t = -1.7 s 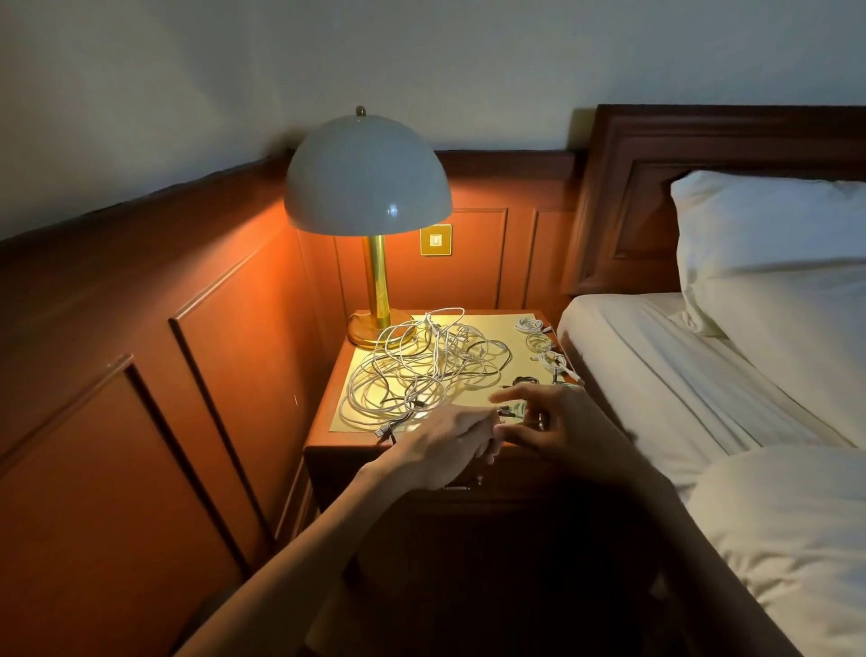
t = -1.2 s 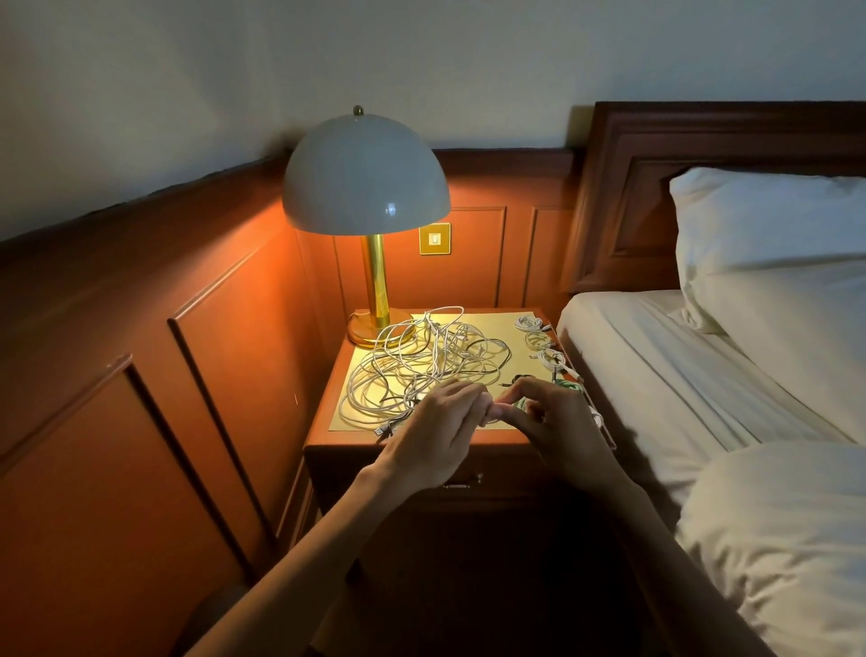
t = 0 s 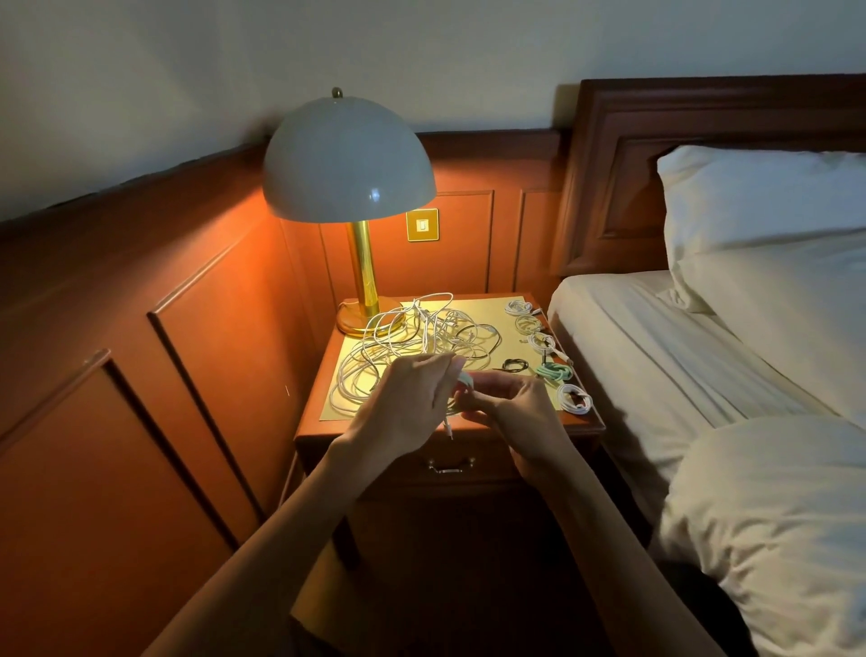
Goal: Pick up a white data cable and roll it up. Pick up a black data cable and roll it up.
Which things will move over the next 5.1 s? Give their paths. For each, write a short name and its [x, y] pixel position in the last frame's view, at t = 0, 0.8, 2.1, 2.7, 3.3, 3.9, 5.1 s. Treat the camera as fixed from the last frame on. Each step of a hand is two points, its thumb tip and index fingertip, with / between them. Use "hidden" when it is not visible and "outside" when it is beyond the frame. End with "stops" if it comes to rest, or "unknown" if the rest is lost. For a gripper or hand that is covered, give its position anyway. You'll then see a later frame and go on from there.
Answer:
white data cable: [459, 396] [443, 392] [456, 373] [453, 372] [458, 382] [469, 386] [537, 325]
black data cable: [388, 405] [388, 405] [388, 405] [388, 405] [388, 405] [388, 405] [492, 317]
left hand: [462, 357]/[459, 375] [434, 350]/[444, 374] [454, 330]/[453, 371] [445, 335]/[449, 360] [459, 347]/[457, 364] [469, 349]/[467, 367] [483, 347]/[486, 350]
right hand: [457, 391]/[456, 384] [447, 386]/[436, 353] [482, 364]/[476, 355] [453, 379]/[449, 366] [462, 394]/[455, 412] [478, 394]/[465, 414] [544, 324]/[549, 324]

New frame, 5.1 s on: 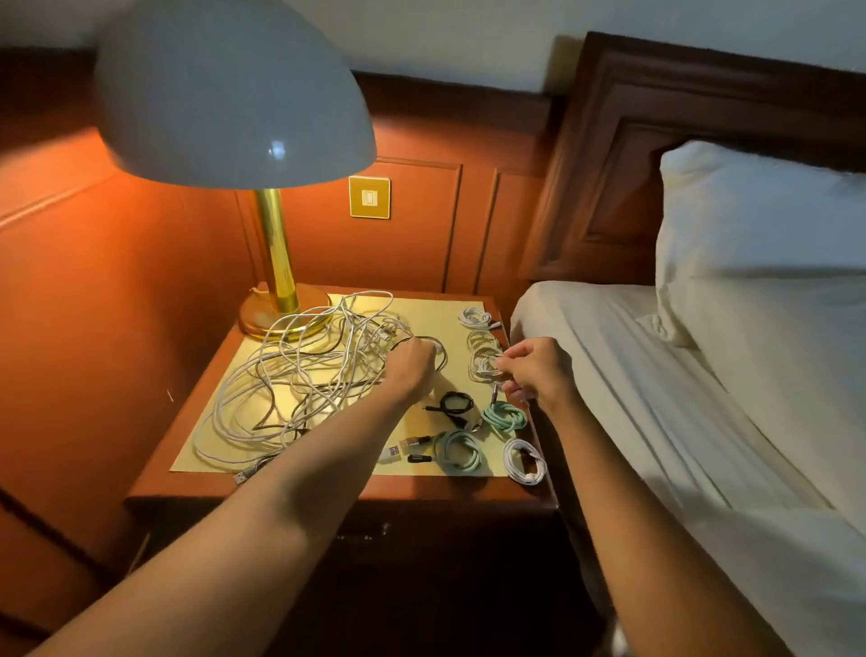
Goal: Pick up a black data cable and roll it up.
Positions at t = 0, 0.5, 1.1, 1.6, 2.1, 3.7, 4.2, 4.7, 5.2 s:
white data cable: [487, 364] [450, 369] [442, 374] stops
black data cable: [430, 344] [421, 320] [395, 286] [393, 215] [400, 208] [349, 55] [230, 432] [230, 441] [216, 572]
left hand: [418, 375]/[421, 379] [417, 322]/[411, 333] [395, 271]/[391, 273] [411, 329]/[391, 303] [423, 288]/[415, 292] unknown
right hand: [498, 360]/[504, 361] [463, 359]/[468, 353] [406, 268]/[408, 273] [444, 162]/[438, 170] [443, 160]/[429, 172] [428, 144]/[423, 153] [280, 358]/[303, 323] [370, 400]/[373, 200] [287, 413]/[253, 403]

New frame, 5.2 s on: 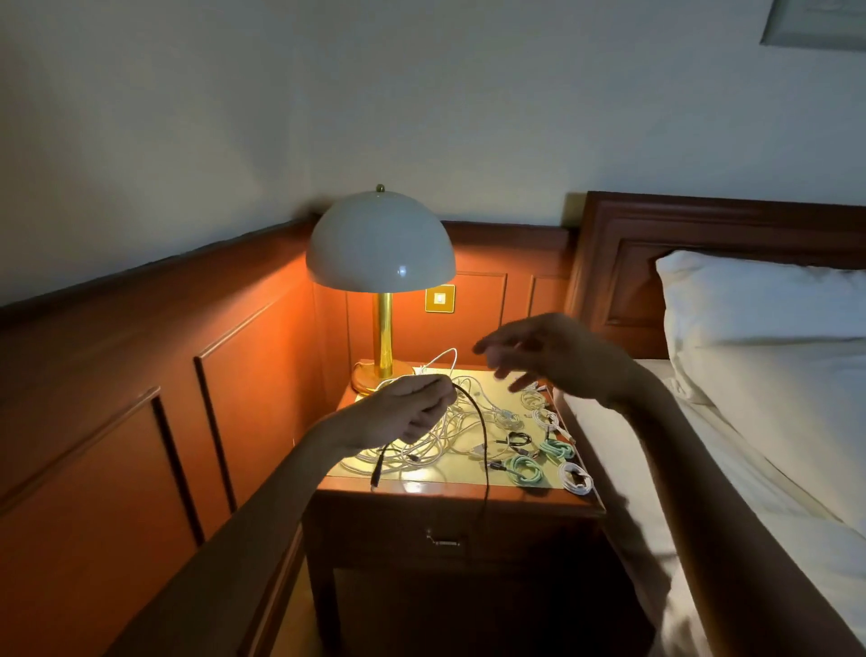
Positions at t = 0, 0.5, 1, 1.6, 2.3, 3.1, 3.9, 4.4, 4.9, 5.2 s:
black data cable: [471, 401] [489, 363] [480, 372] [466, 383] [465, 408] [478, 445] [479, 432] [448, 400] [480, 413] [450, 404]
left hand: [451, 383]/[442, 410] [453, 404]/[468, 417] [461, 409]/[472, 428] [463, 397]/[488, 416] [476, 428]/[501, 423] [468, 435]/[481, 439] [476, 418]/[480, 431] [437, 367]/[459, 366] [474, 400]/[477, 432] [436, 367]/[459, 376]
right hand: [490, 353]/[476, 353] [502, 354]/[489, 346] [491, 356]/[482, 359] [481, 372]/[473, 378] [475, 386]/[464, 384] [496, 435]/[494, 438] [488, 439]/[491, 436] [459, 454]/[441, 460] [504, 397]/[498, 405] [467, 454]/[449, 460]

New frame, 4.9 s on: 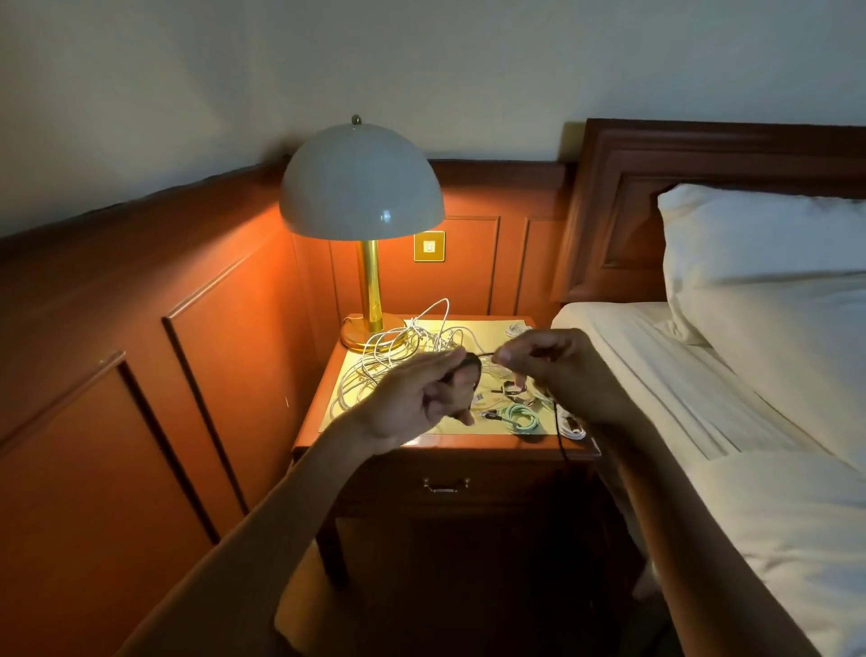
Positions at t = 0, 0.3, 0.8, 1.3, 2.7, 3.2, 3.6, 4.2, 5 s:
black data cable: [474, 366] [442, 357] [443, 380] [470, 373] [474, 395] [485, 391] [481, 388] [492, 411] [502, 381]
left hand: [467, 351]/[471, 386] [426, 318]/[450, 326] [431, 342]/[446, 342] [448, 347]/[457, 369] [469, 364]/[470, 395] [483, 356]/[481, 389] [469, 356]/[481, 376] [481, 381]/[481, 404] [492, 354]/[494, 372]
right hand: [500, 347]/[494, 356] [461, 408]/[442, 415] [460, 432]/[456, 427] [488, 372]/[481, 395] [491, 378]/[473, 390] [498, 372]/[490, 372] [490, 363]/[472, 363] [491, 383]/[486, 395] [508, 372]/[503, 360]

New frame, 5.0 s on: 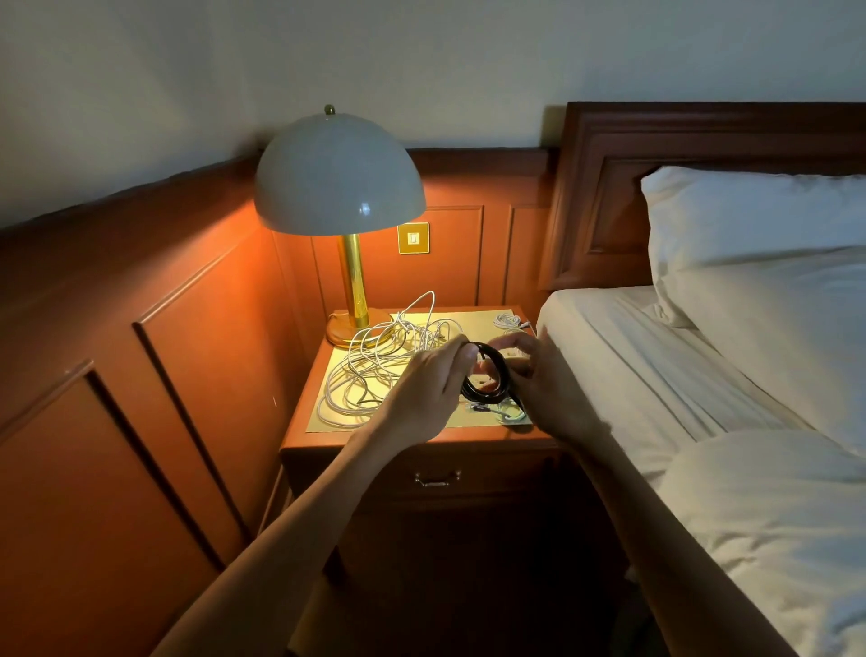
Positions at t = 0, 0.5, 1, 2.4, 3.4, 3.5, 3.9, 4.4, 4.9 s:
black data cable: [484, 374] [476, 380] [469, 387] [458, 391] [456, 388] [451, 389] [461, 384] [466, 390] [501, 363]
left hand: [472, 346]/[475, 364] [469, 354]/[465, 366] [460, 363]/[460, 381] [449, 360]/[443, 392] [437, 362]/[450, 387] [438, 355]/[448, 383] [458, 353]/[458, 381] [463, 355]/[463, 384] [496, 321]/[489, 364]
right hand: [490, 364]/[485, 352] [476, 383]/[475, 367] [466, 380]/[472, 347] [488, 378]/[480, 375] [467, 406]/[468, 407] [460, 409]/[462, 413] [471, 404]/[463, 422] [472, 406]/[460, 426] [510, 365]/[511, 362]

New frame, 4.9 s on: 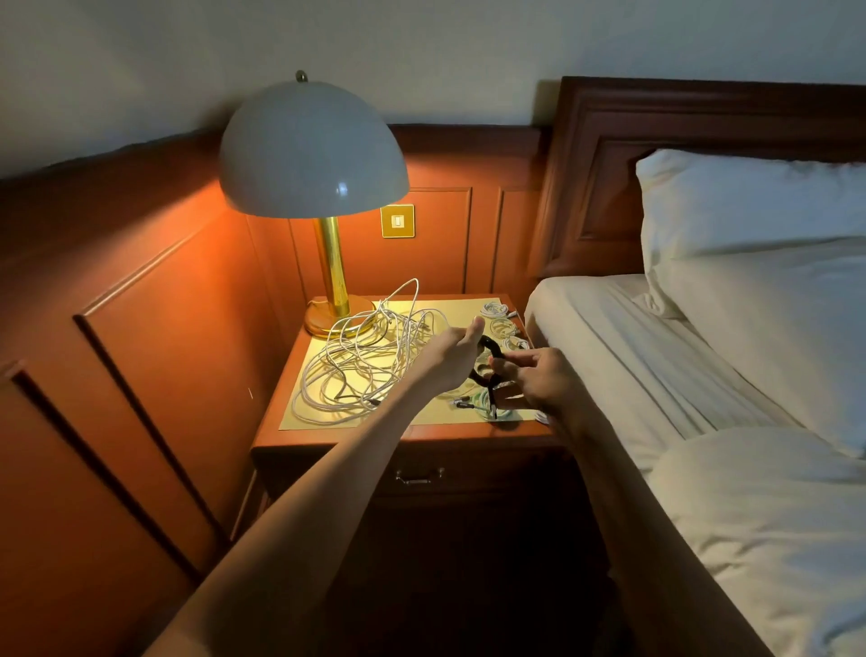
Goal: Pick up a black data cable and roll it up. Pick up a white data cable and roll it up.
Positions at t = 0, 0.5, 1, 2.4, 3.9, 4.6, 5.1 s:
black data cable: [486, 362] [504, 311] [469, 324] [462, 318] [462, 318] [462, 318] hidden
white data cable: hidden [449, 332] [419, 317] [461, 235] [459, 213] [479, 198] [434, 255]
left hand: [481, 316]/[472, 362] [443, 329]/[446, 323] [410, 314]/[418, 308] [373, 337]/[371, 315] [389, 334]/[387, 322] [413, 296]/[417, 298] [418, 241]/[424, 239]
right hand: [495, 364]/[496, 360] [512, 316]/[518, 310] [482, 327]/[489, 322] [500, 208]/[490, 211] [449, 227]/[439, 223] [468, 197]/[456, 201] [407, 274]/[406, 279]

